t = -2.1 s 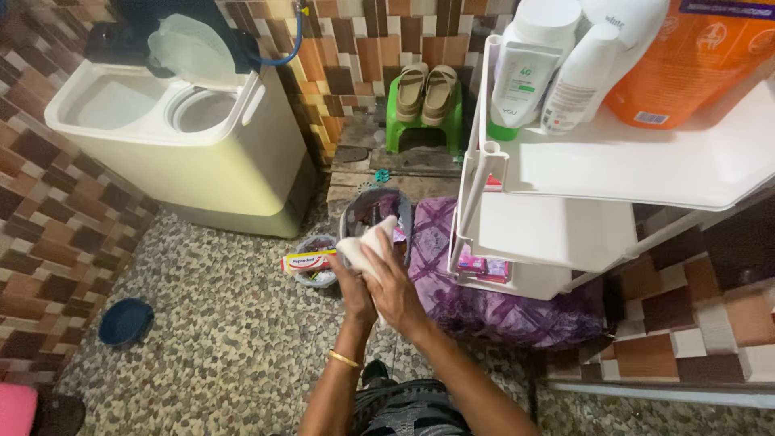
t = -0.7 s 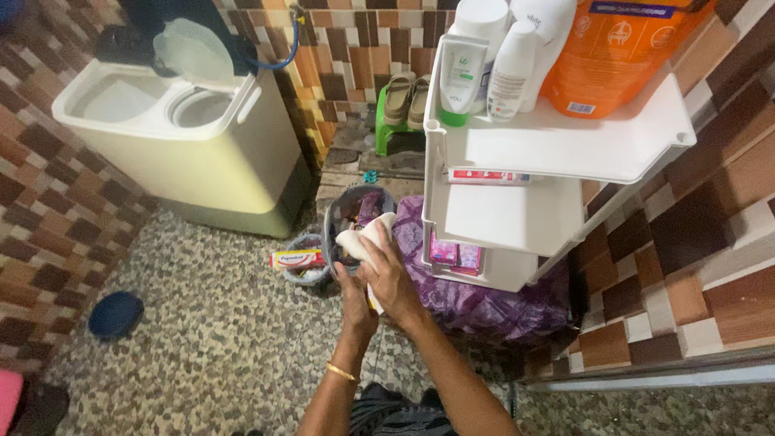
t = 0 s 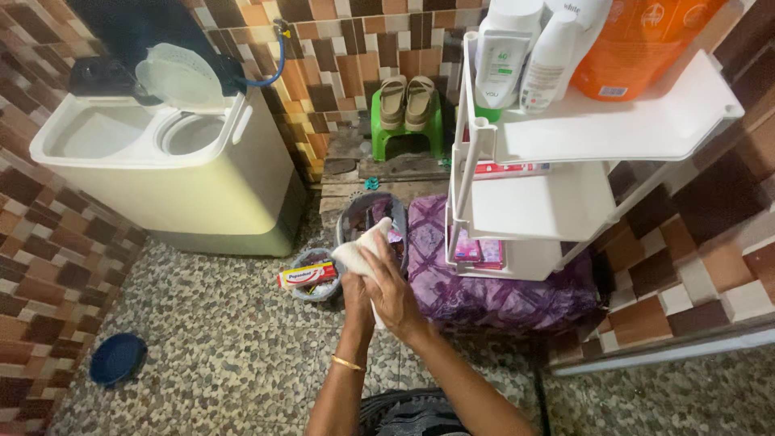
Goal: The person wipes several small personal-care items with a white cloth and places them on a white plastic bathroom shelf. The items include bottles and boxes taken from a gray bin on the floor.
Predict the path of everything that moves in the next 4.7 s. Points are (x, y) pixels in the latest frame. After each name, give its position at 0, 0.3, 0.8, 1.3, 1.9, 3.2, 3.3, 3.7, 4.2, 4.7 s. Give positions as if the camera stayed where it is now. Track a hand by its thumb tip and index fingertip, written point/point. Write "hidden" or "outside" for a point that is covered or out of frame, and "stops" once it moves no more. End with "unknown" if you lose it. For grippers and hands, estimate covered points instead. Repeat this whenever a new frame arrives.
white cloth: (362, 253) (360, 227) (363, 266) (369, 230) (365, 269) (449, 296) stops
yellow spray bottle with black cap: (385, 289) (373, 283) (363, 241) (380, 271) hidden (448, 203) (474, 185) (610, 63) (586, 61) (589, 64)
left hand: (366, 262)/(373, 252) (360, 255)/(374, 249) (351, 245)/(366, 240) (365, 249)/(378, 242) (353, 280)/(373, 274) (433, 213)/(449, 194) (456, 196)/(475, 177) (563, 118)/(551, 85) (562, 166)/(549, 130) (569, 162)/(560, 118)
right hand: (366, 276)/(365, 245) (363, 246)/(363, 218) (376, 294)/(371, 260) (378, 239)/(373, 213) (369, 285)/(364, 260) (439, 251)/(437, 215) (462, 237)/(459, 201) (571, 113)/(582, 102) (560, 104)/(606, 73) (565, 106)/(611, 64)

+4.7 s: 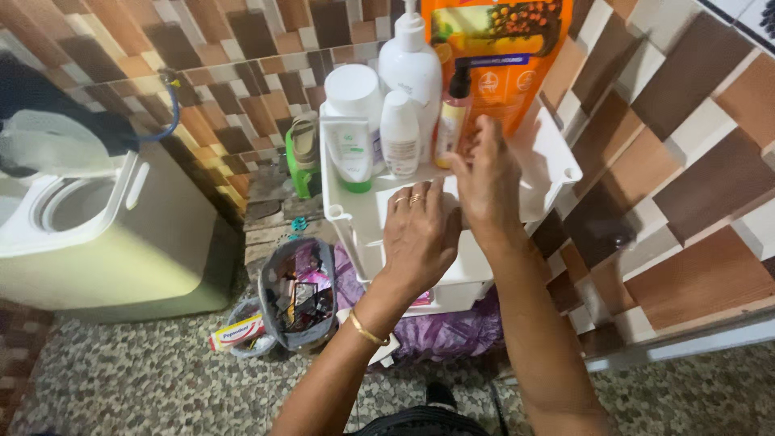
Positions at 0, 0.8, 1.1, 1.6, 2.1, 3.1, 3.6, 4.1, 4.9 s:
white cloth: (383, 349) (383, 349) (383, 349) (383, 349) (383, 349) (383, 349) (349, 322) (273, 359) (243, 427)
small translucent white spray bottle: hidden hidden hidden hidden hidden (309, 348) (313, 400) (307, 336) (284, 327)
left hand: (456, 214)/(439, 176) (343, 346)/(331, 319) (308, 364)/(300, 341) (306, 348)/(292, 328) (300, 354)/(285, 334) (322, 352)/(310, 342) (327, 398)/(322, 393) (297, 359)/(317, 347) (280, 363)/(288, 341)
right hand: (447, 157)/(477, 118) (320, 325)/(314, 317) (302, 340)/(298, 331) (288, 304)/(285, 292) (291, 290)/(293, 280) (306, 342)/(307, 322) (362, 345)/(363, 325) (317, 370)/(313, 348) (285, 399)/(279, 361)

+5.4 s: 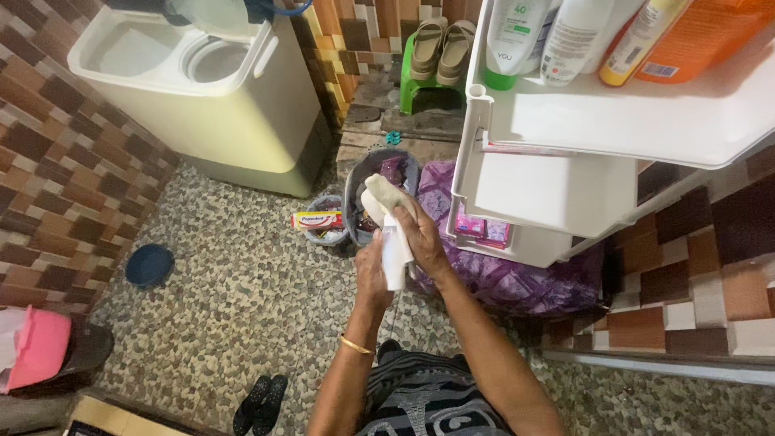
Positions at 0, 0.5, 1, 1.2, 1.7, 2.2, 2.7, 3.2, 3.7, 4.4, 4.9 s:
white cloth: (389, 206) (358, 246) (392, 212) (375, 238) (385, 209) (380, 240) (383, 210) (383, 237) (385, 218) (388, 217) (373, 232)
small translucent white spray bottle: (390, 246) (365, 209) (387, 241) (380, 207) (384, 207) (387, 206) (393, 206) (399, 206) hidden hidden (385, 194)
left hand: (376, 234)/(398, 246) (360, 231)/(377, 228) (371, 225)/(390, 221) (366, 228)/(382, 218) (381, 229)/(400, 228) (348, 229)/(383, 216) (359, 226)/(393, 211) (345, 235)/(392, 219) (358, 240)/(394, 221) (359, 238)/(394, 222) (338, 226)/(376, 206)
right hand: (398, 209)/(392, 188) (360, 278)/(358, 247) (397, 218)/(398, 188) (379, 263)/(378, 232) (388, 227)/(389, 199) (380, 267)/(382, 238) (388, 228)/(389, 200) (379, 264)/(384, 233) (384, 236)/(389, 209) (384, 237)/(391, 212) (372, 261)/(375, 226)

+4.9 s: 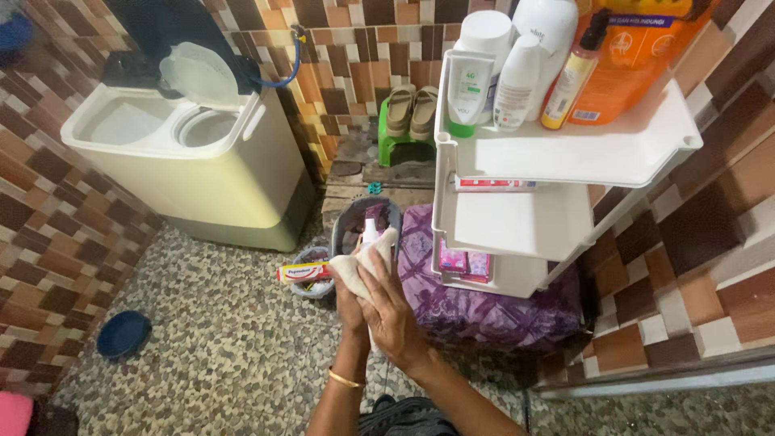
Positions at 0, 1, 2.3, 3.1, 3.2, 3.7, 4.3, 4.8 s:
white cloth: (361, 266) (363, 267) (372, 254) (364, 257) (372, 250) (360, 272) (365, 262) (374, 250)
small translucent white spray bottle: (369, 236) (372, 238) (364, 260) (360, 238) (369, 271) (355, 246) (363, 242) (383, 240)
left hand: (327, 269)/(362, 248) (351, 272)/(372, 261) (357, 258)/(374, 252) (350, 267)/(373, 262) (358, 261)/(378, 260) (356, 270)/(365, 266) (360, 267)/(374, 265) (352, 267)/(381, 254)
right hand: (362, 297)/(363, 264) (370, 290)/(366, 260) (385, 257)/(377, 233) (381, 263)/(375, 234) (385, 252)/(379, 228) (369, 295)/(364, 266) (375, 278)/(374, 251) (381, 260)/(381, 241)

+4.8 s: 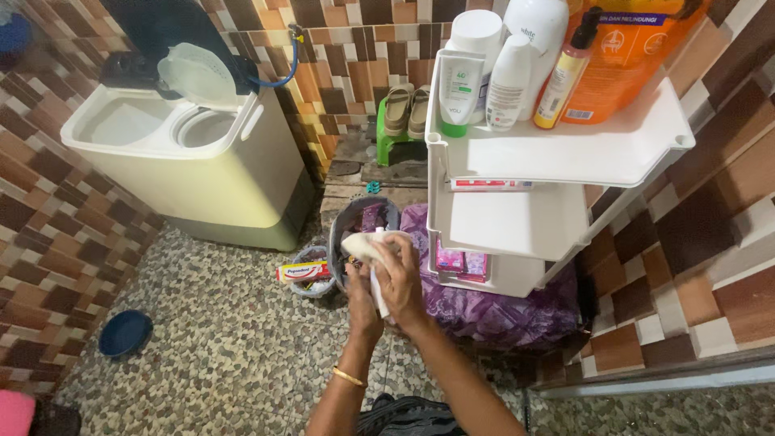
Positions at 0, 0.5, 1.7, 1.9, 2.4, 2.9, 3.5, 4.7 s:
white cloth: (368, 251) (367, 272) (358, 275) (361, 262) (358, 288) (365, 245) (356, 265) (405, 279)
small translucent white spray bottle: (379, 240) (371, 253) (365, 257) (364, 259) (361, 266) (363, 273) (365, 260) (368, 284)
left hand: (347, 267)/(377, 254) (325, 278)/(366, 265) (326, 285)/(365, 270) (334, 287)/(371, 271) (348, 286)/(366, 281) (351, 266)/(368, 262) (351, 275)/(370, 278) (355, 271)/(370, 267)
right hand: (376, 260)/(376, 242) (363, 300)/(362, 274) (358, 298)/(358, 273) (360, 280)/(360, 260) (361, 312)/(360, 289) (372, 249)/(376, 235) (362, 282)/(364, 260) (367, 293)/(379, 275)

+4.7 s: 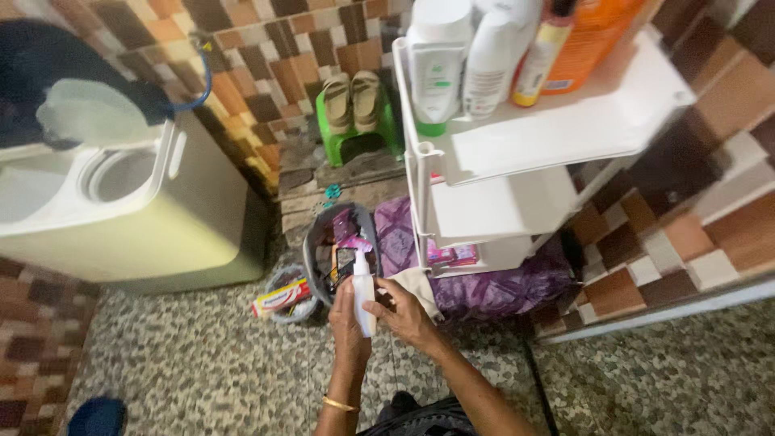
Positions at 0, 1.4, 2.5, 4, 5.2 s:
small translucent white spray bottle: (363, 297) (556, 56) (568, 59) hidden hidden
left hand: (346, 288)/(359, 278) (544, 156)/(527, 116) (426, 274)/(418, 243) (365, 319)/(347, 298) (359, 318)/(352, 303)
right hand: (366, 307)/(370, 284) (538, 94)/(588, 34) (428, 264)/(428, 246) (338, 270)/(343, 251) (344, 252)/(346, 250)

